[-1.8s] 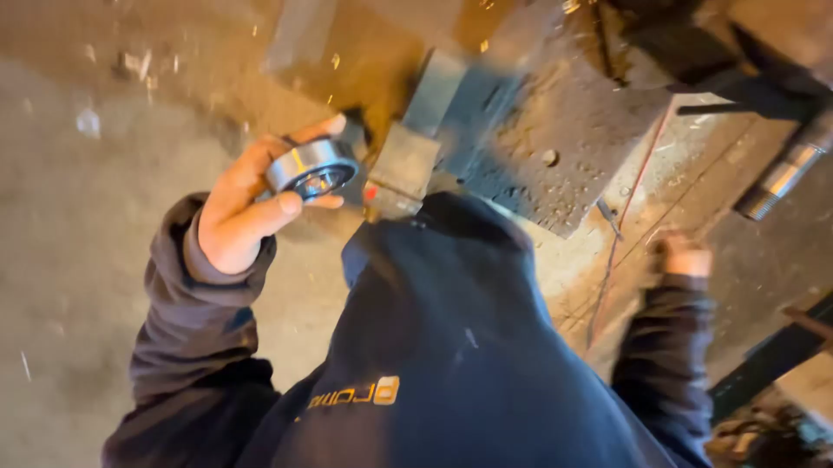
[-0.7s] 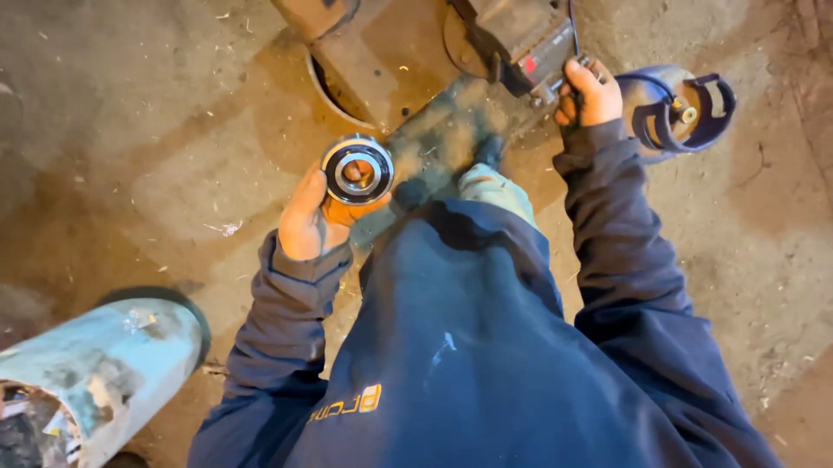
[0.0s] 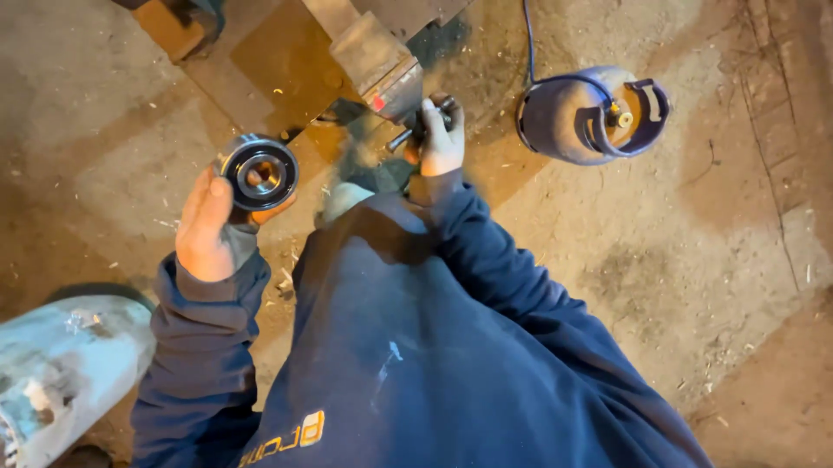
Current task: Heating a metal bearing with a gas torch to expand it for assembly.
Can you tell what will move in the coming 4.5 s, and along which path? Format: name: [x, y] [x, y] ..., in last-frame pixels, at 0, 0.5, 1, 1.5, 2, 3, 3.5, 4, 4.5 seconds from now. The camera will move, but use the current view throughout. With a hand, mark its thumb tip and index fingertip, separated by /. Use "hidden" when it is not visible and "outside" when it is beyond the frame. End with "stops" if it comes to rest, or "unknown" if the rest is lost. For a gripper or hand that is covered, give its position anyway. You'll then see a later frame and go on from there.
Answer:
steel ball bearing: [259, 173] [233, 154] [153, 101] [162, 107] [200, 132] [316, 95] [368, 68] stops
green lighter: hidden hidden hidden hidden hidden hidden [475, 142] [448, 185] [413, 178]
metal vise handle: [406, 134] [429, 123] [451, 94] [417, 127] [438, 101] [411, 141] [437, 114] [428, 157] [409, 142]
left hand: [212, 178]/[249, 148] [201, 149]/[229, 137] [118, 92]/[157, 91] [131, 107]/[164, 105] [172, 134]/[201, 126] [308, 120]/[315, 92] [354, 99]/[344, 70] [358, 84]/[350, 49] [358, 93]/[348, 61]
right hand: [432, 103]/[432, 96] [456, 89]/[449, 103] [464, 72]/[452, 86] [378, 168]/[392, 170] [468, 127]/[454, 109] [423, 173]/[410, 129] [456, 152]/[455, 93] [426, 198]/[409, 139] [395, 192]/[390, 147]

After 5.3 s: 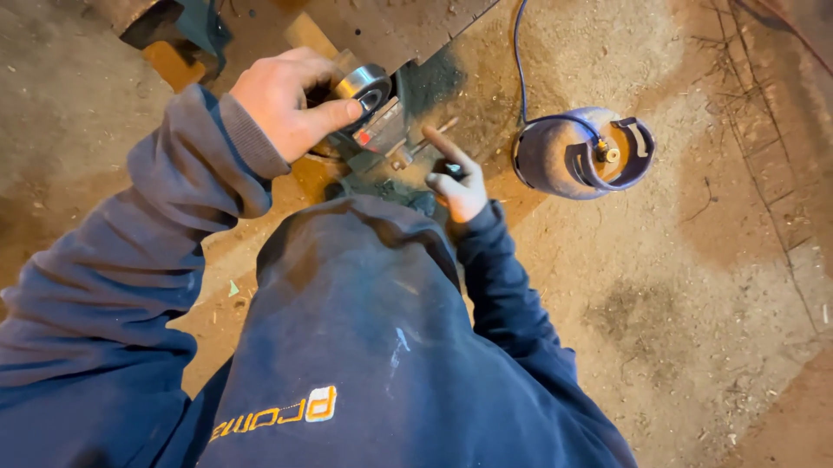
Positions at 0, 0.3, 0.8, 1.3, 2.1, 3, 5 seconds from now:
steel ball bearing: [364, 90] [364, 88] [368, 91] [406, 116] stops
green lighter: [450, 169] [424, 182] [402, 191] [401, 186] [248, 127] hidden hidden
metal vise handle: [429, 140] [410, 152] [397, 166] stops
left hand: [352, 109]/[341, 85] [353, 111]/[340, 84] [349, 114]/[336, 89] [309, 129]/[314, 91] [227, 124]/[222, 108] [476, 240]/[462, 218] [690, 195]/[676, 200]
right hand: [431, 183]/[427, 132] [409, 182]/[423, 133] [385, 185]/[405, 155] [390, 175]/[390, 168] [335, 260]/[347, 243] [608, 234]/[612, 234] outside

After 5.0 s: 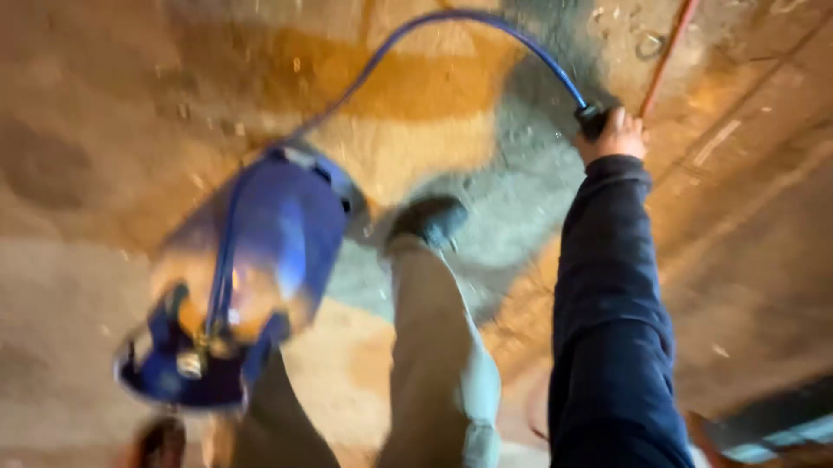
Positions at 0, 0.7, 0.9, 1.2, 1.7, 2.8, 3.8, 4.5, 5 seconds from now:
gas torch with blue hose: [592, 121] hidden hidden outside hidden outside outside outside outside
green lighter: hidden hidden hidden hidden hidden outside [201, 286] outside outside
left hand: [186, 455]/[180, 438] outside unknown

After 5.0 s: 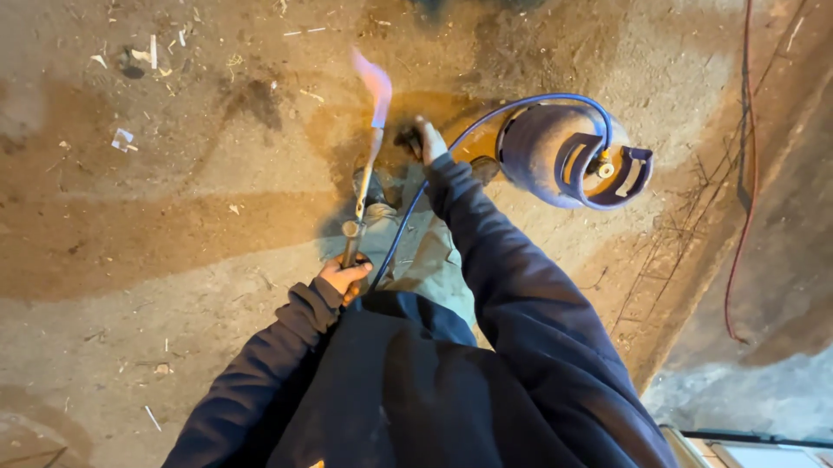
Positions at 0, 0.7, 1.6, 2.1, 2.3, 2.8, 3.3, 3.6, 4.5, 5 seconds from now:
gas torch with blue hose: [359, 208] [395, 216] [419, 201] [405, 174] [388, 161] [420, 152] [424, 173] [430, 177] [290, 273] [291, 256]
blue gas cylinder: [570, 156] [570, 156] [559, 157] [556, 164] [568, 178] [556, 193] stops
green lighter: [411, 139] [608, 191] [572, 167] [570, 181] [583, 204] [537, 221] [498, 293] [514, 325] [630, 212] [615, 210]
left hand: [368, 266]/[366, 264] [414, 262]/[409, 262] [447, 249]/[442, 250] [434, 230]/[427, 229] [420, 215]/[415, 217] [465, 195]/[459, 190] [479, 205]/[460, 206] [485, 216]/[469, 213] [275, 255]/[293, 258] unknown
right hand: [417, 121]/[399, 140] [592, 183]/[611, 190] [551, 160]/[567, 160] [552, 189]/[564, 182] [569, 219]/[573, 201] [468, 208]/[480, 165] [477, 221]/[447, 218] [500, 247]/[461, 251] [593, 214]/[611, 210] [587, 218]/[594, 202]

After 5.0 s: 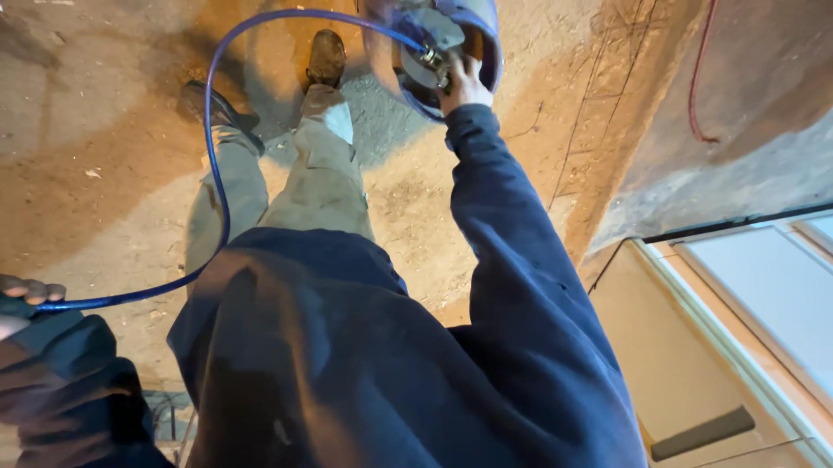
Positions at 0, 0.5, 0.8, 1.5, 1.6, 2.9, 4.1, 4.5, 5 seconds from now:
gas torch with blue hose: outside outside outside [6, 264] outside outside outside outside hidden
blue gas cylinder: [432, 49] [427, 43] [421, 38] [384, 72] [315, 123] stops
green lighter: [442, 81] [422, 50] [406, 58] [347, 86] [169, 184] outside outside outside hidden
right hand: [443, 83]/[446, 55] [410, 58]/[423, 37] [413, 71]/[419, 56] [349, 90]/[349, 58] [198, 170]/[183, 139] outside outside [50, 312]/[80, 279] unknown

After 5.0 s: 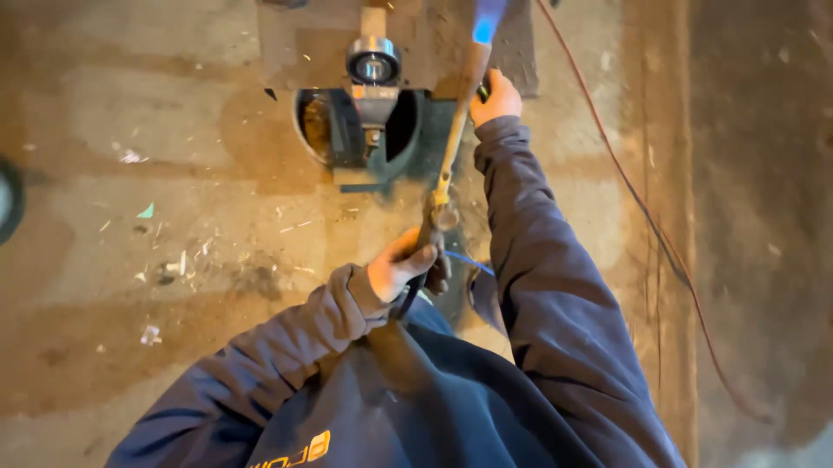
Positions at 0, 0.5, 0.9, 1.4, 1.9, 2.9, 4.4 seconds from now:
gas torch with blue hose: [442, 189] [510, 100] [536, 171] [433, 269] [400, 179] [392, 169] [398, 168]
green lighter: [483, 90] [486, 43] [486, 43] hidden hidden hidden hidden
left hand: [430, 251]/[444, 247] [513, 176]/[518, 177] [520, 238]/[519, 210] [335, 272]/[356, 258] [324, 264]/[342, 257] [312, 241]/[327, 237] [312, 238]/[327, 234]
right hand: [472, 87]/[480, 71] [510, 116]/[497, 119] [503, 262]/[517, 233] [431, 340]/[455, 318] [386, 261]/[414, 236] [378, 249]/[408, 223] [384, 245]/[414, 222]

